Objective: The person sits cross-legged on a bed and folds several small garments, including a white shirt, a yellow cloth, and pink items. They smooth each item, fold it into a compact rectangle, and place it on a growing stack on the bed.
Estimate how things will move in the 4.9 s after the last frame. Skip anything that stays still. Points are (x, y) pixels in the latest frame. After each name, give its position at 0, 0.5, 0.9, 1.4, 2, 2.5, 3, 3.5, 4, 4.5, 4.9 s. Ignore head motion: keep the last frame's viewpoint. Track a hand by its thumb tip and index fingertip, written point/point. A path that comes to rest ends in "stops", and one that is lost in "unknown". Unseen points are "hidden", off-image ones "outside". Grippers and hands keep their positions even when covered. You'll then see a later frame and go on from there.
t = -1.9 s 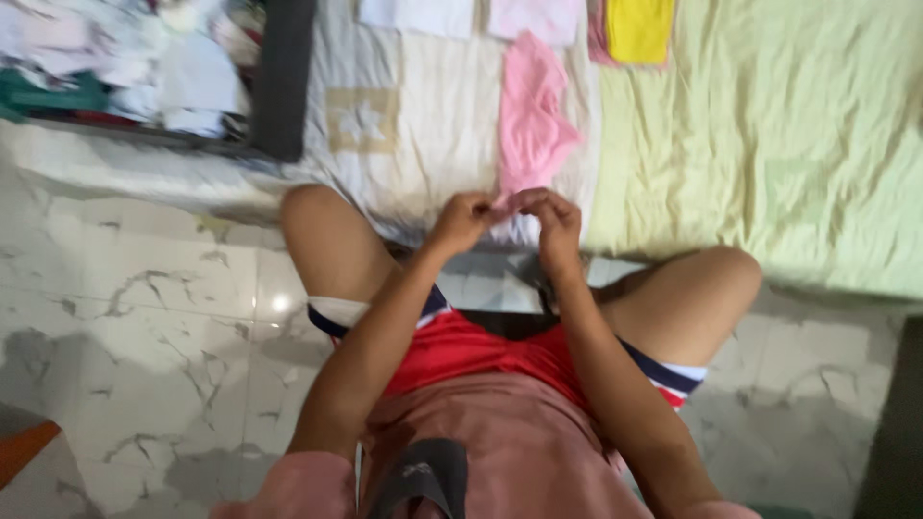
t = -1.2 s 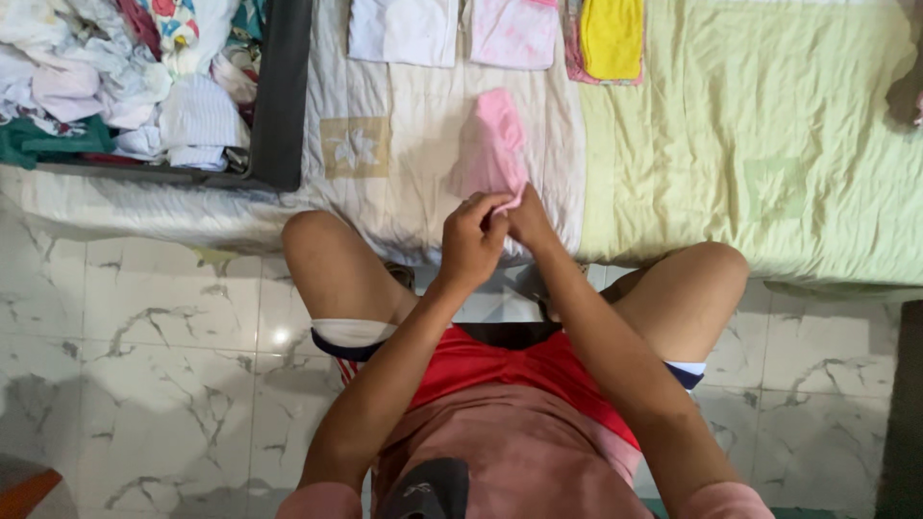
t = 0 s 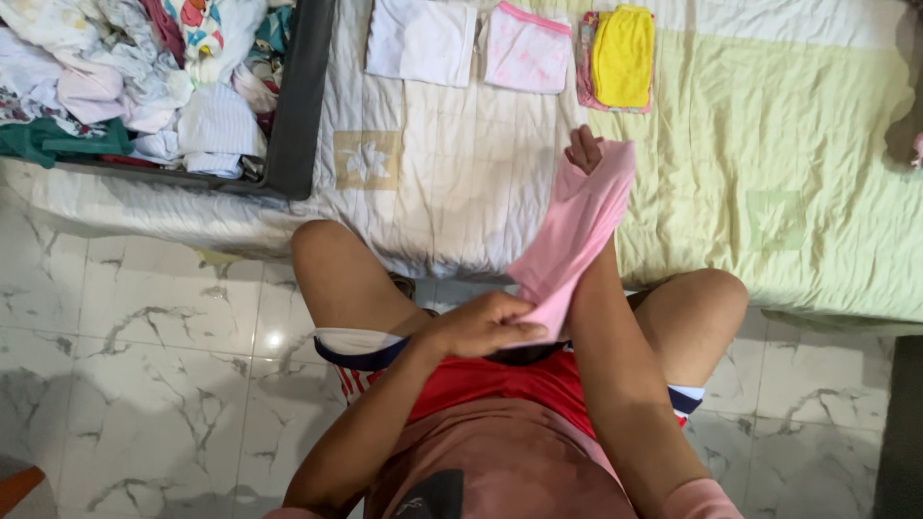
pink baby shorts: (574, 238) (477, 236) (510, 184) (489, 201) (518, 227) (523, 192) (502, 225) (515, 180) (501, 137) (507, 195) (499, 107)
left hand: (540, 335)/(520, 337) (425, 158)/(450, 164) (413, 158)/(442, 152) (490, 196)/(494, 174) (544, 301)/(553, 271) (451, 156)/(457, 155) (514, 149)/(524, 159) (429, 157)/(432, 150) (436, 115)/(413, 106) (429, 126)/(427, 108) (425, 145)/(446, 128)
right hand: (576, 160)/(574, 132) (531, 251)/(514, 228) (633, 180)/(638, 176) (536, 210)/(522, 209) (522, 201)/(514, 184) (617, 179)/(623, 158) (525, 194)/(517, 169) (609, 158)/(582, 156) (635, 131)/(622, 122) (622, 116)/(636, 106) (593, 163)/(599, 154)

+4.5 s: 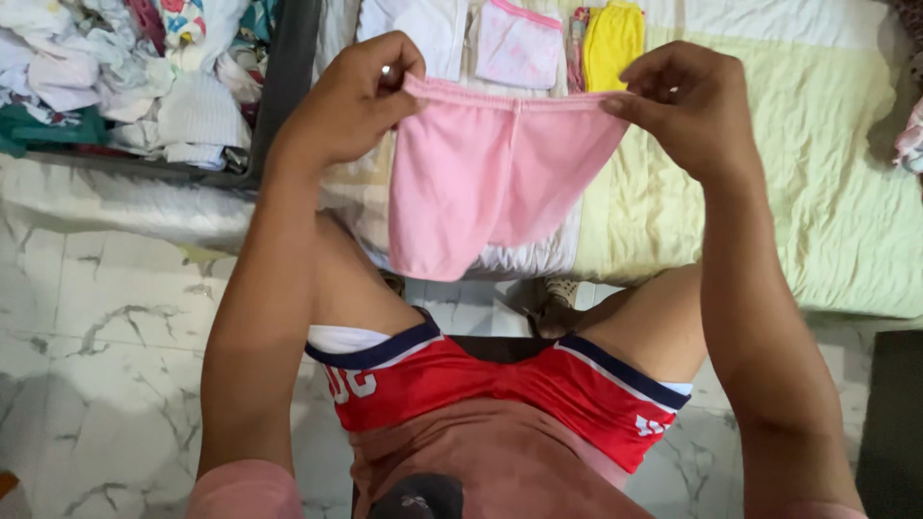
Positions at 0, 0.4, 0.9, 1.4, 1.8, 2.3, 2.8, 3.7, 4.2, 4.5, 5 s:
pink baby shorts: (498, 173) (490, 85) (486, 157) (487, 161) (486, 162) (487, 164) (486, 163) (508, 214) (507, 191) (518, 220) (513, 202)
left hand: (419, 100)/(418, 79) (415, 123)/(436, 105) (443, 229)/(440, 204) (435, 227)/(432, 216) (436, 234)/(436, 214) (434, 233)/(435, 213) (440, 233)/(452, 220) (442, 158)/(423, 152) (513, 213)/(510, 195) (517, 226)/(514, 218) (477, 184)/(476, 180)
right hand: (615, 94)/(629, 84) (584, 145)/(590, 136) (543, 225)/(546, 217) (537, 226)/(539, 226) (544, 231)/(537, 221) (540, 239)/(539, 222) (539, 242)/(536, 210) (598, 168)/(607, 168) (528, 229)/(531, 199) (554, 228)/(552, 189) (553, 191)/(559, 173)

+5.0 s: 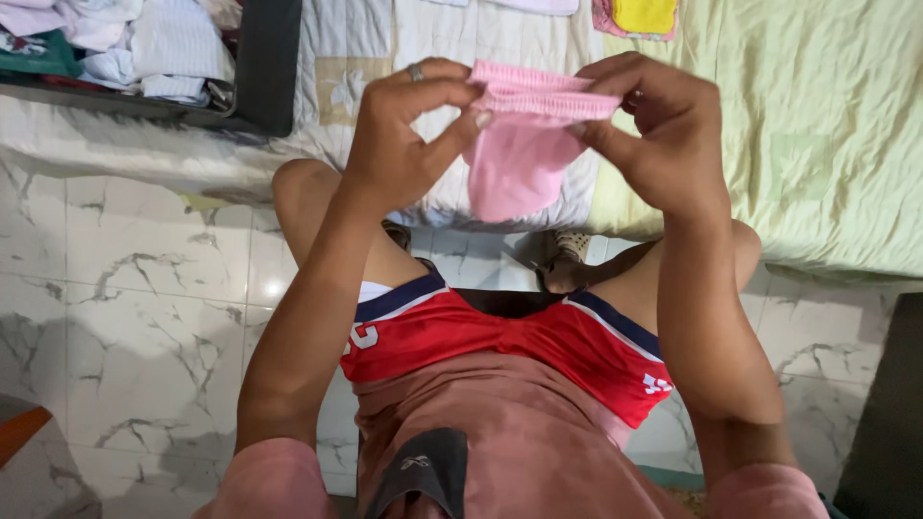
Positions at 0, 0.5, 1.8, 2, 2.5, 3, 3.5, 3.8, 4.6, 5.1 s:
pink baby shorts: (526, 137) (524, 31) (505, 116) (509, 115) (503, 117) (506, 116) (490, 104) (487, 97) (484, 43) (456, 119)
right hand: (574, 124)/(584, 102) (583, 25)/(594, 6) (550, 173)/(557, 174) (553, 172)/(564, 178) (561, 164)/(558, 172) (556, 162)/(560, 174) (517, 84)/(517, 98) (525, 115)/(525, 107) (489, 93)/(490, 81) (492, 138)/(512, 131)

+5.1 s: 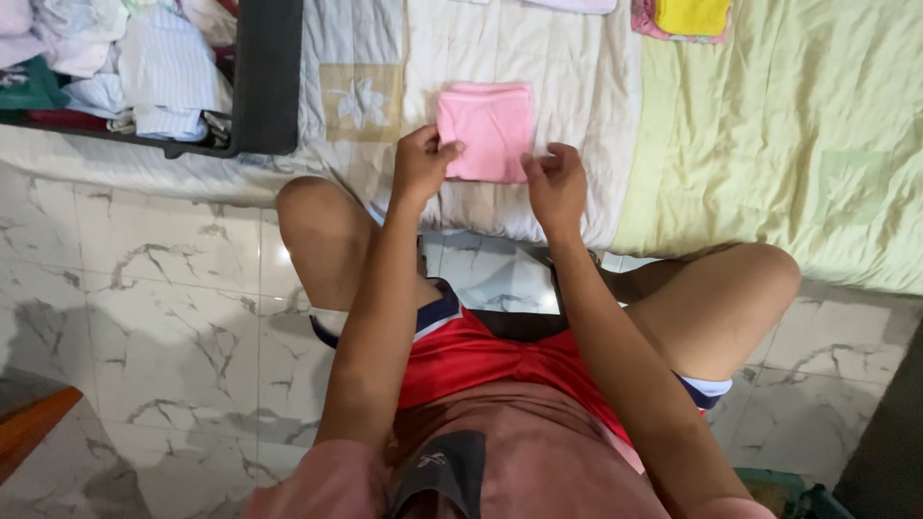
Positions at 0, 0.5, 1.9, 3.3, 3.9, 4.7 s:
pink baby shorts: (486, 133) (490, 126) (503, 120) (504, 118) outside outside
left hand: (464, 143)/(457, 130) (477, 148)/(483, 130) (471, 89)/(472, 71) (482, 122)/(447, 109) outside outside
right hand: (525, 157)/(548, 147) (523, 155)/(533, 165) (545, 94)/(552, 90) (644, 143)/(682, 129) (621, 140)/(650, 132) (616, 145)/(646, 137)

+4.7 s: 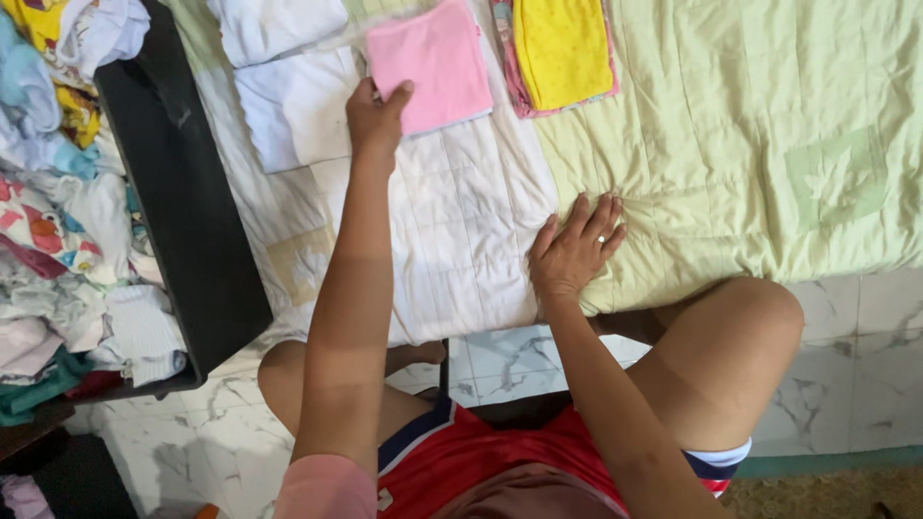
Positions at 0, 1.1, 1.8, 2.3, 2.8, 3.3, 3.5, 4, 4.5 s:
white baby shorts with yellow trim: hidden hidden hidden hidden outside (194, 190) (449, 250) (452, 253) (445, 260)
left hand: (412, 79)/(400, 71) (474, 98)/(452, 41) (441, 269)/(429, 245) (100, 294)/(85, 295) outside (282, 258)/(258, 245) (430, 305)/(439, 288) (454, 326)/(447, 322) (424, 293)/(418, 285)
right hand: (552, 217)/(585, 195) (548, 219)/(580, 196) (516, 283)/(514, 273) (496, 260)/(492, 255) (502, 248)/(498, 250) (509, 247)/(504, 253) (504, 266)/(502, 242) (488, 294)/(490, 273) (491, 292)/(496, 284)

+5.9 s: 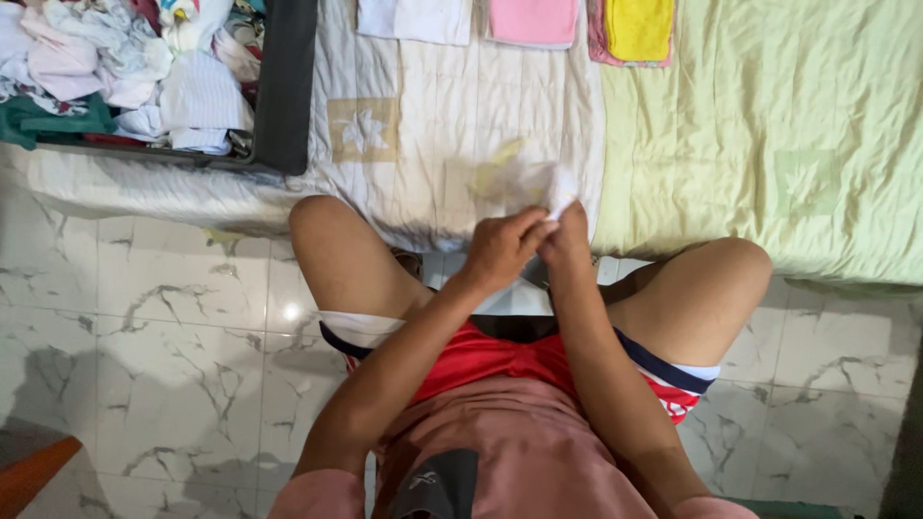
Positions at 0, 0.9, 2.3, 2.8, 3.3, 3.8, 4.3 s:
white baby shorts with yellow trim: (526, 180) (503, 229) (496, 165) (582, 229) (533, 165) (533, 146) (558, 149)
left hand: (551, 226)/(549, 219) (481, 178)/(481, 173) (443, 134)/(459, 112) (600, 252)/(602, 209) (480, 137)/(482, 137) (539, 171)/(549, 120) (503, 150)/(512, 108)
right hand: (556, 183)/(538, 171) (528, 217)/(519, 199) (607, 212)/(613, 193) (561, 182)/(531, 166) (605, 167)/(616, 141) (612, 154)/(618, 127) (628, 150)/(602, 143)

